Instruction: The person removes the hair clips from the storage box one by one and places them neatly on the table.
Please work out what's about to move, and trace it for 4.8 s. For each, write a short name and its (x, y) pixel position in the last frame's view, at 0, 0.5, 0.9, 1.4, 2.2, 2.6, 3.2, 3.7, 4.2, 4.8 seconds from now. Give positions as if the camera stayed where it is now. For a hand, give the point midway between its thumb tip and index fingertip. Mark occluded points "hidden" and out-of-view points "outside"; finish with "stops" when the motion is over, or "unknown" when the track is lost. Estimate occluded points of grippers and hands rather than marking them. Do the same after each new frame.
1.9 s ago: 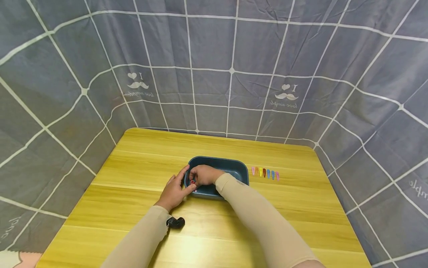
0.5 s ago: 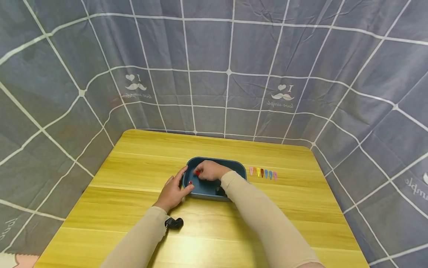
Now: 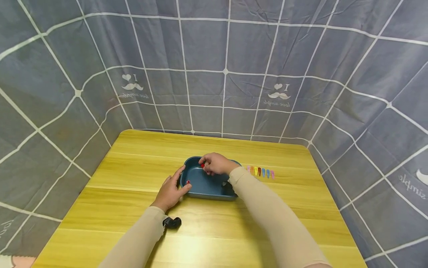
red hair clip: (202, 165) (216, 160) (231, 153) (250, 152) (277, 162) (279, 170) (279, 171) stops
right hand: (199, 166) (212, 161) (228, 154) (247, 152) (274, 163) (277, 170) (276, 172) stops

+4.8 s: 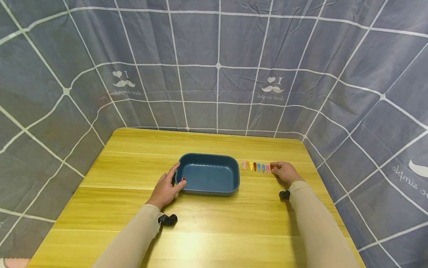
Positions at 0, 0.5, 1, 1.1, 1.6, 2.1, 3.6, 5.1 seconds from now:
right hand: (270, 168) (270, 168) (270, 168) (270, 168) (270, 168) (270, 169) (268, 156) (201, 163)

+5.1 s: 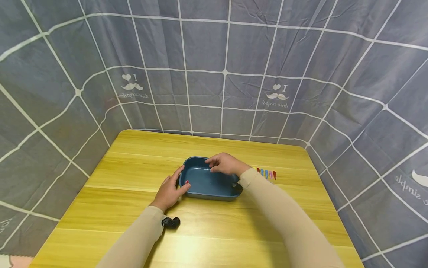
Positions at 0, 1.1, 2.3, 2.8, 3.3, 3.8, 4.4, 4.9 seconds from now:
right hand: (205, 167) (189, 180) (185, 184) (185, 184) (186, 184) (188, 184) (188, 181) (188, 180)

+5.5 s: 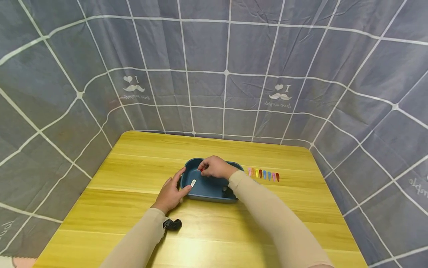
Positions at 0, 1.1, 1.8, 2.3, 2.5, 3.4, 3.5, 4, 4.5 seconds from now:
red hair clip: (201, 170) (243, 155) (275, 161) (284, 164) (285, 166) (283, 174) stops
right hand: (197, 173) (239, 156) (272, 160) (282, 165) (283, 166) (282, 175) stops

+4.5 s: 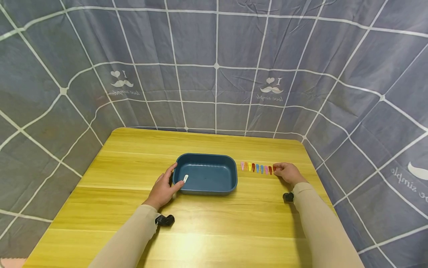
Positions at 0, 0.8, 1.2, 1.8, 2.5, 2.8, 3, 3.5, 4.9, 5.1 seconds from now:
right hand: (273, 170) (272, 170) (272, 170) (272, 170) (272, 170) (272, 170) (272, 170) (272, 169) (274, 155) (265, 150)

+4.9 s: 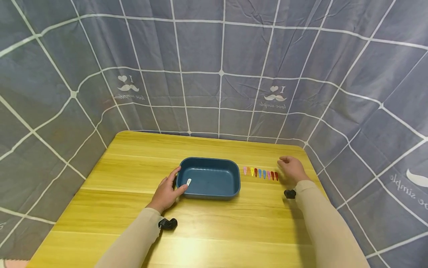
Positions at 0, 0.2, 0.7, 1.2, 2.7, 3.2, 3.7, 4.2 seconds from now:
right hand: (277, 160) (268, 155) (239, 155) (214, 161) (182, 183) (183, 186) stops

